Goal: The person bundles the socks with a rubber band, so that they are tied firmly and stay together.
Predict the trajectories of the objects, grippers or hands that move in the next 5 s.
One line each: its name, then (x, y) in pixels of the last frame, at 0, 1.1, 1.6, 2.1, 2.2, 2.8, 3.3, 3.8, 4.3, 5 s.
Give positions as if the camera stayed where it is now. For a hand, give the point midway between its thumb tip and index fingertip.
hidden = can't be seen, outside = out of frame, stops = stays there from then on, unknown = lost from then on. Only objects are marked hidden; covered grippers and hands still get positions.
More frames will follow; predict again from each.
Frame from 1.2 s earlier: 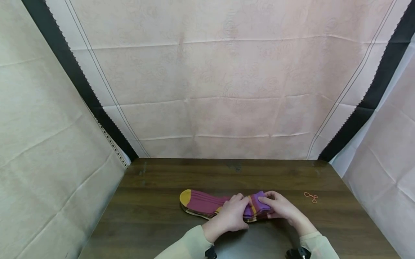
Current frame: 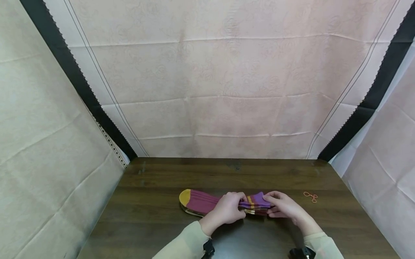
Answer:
orange rubber band: (311, 196) (311, 196) (310, 196) (306, 190) (304, 191) (299, 192) (295, 194) (277, 198) (270, 198) (251, 200)
right hand: (263, 197) (314, 191) (314, 198) (310, 191) (308, 191) (302, 189) (294, 187) (274, 188) (265, 196) (247, 201)

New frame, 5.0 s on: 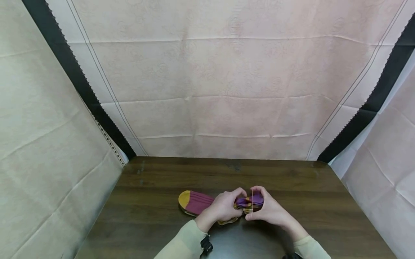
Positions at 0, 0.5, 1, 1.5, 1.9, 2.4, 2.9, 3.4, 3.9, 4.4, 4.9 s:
orange rubber band: (252, 201) (247, 205) (257, 200) (249, 200) (247, 203) (245, 200) (240, 202) (244, 202) (242, 202) (236, 191) (239, 190)
left hand: (243, 205) (245, 205) (243, 208) (244, 209) (244, 205) (239, 205) (233, 192) (239, 191) (238, 189) (229, 182) (228, 181)
right hand: (247, 202) (243, 204) (251, 198) (244, 202) (241, 203) (248, 200) (240, 209) (242, 215) (238, 221) (247, 190) (251, 190)

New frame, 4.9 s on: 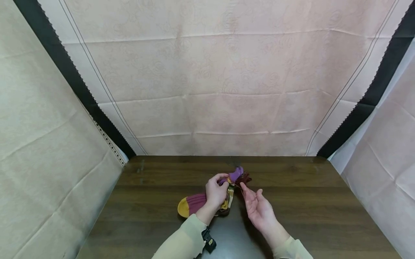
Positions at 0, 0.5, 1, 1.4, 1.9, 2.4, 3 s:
orange rubber band: (238, 187) (246, 189) (250, 194) (249, 196) (247, 199) (246, 200) (245, 201)
left hand: (227, 179) (228, 181) (239, 197) (239, 204) stops
right hand: (250, 187) (252, 184) (247, 191) (250, 196) (246, 196) (244, 201) (246, 200)

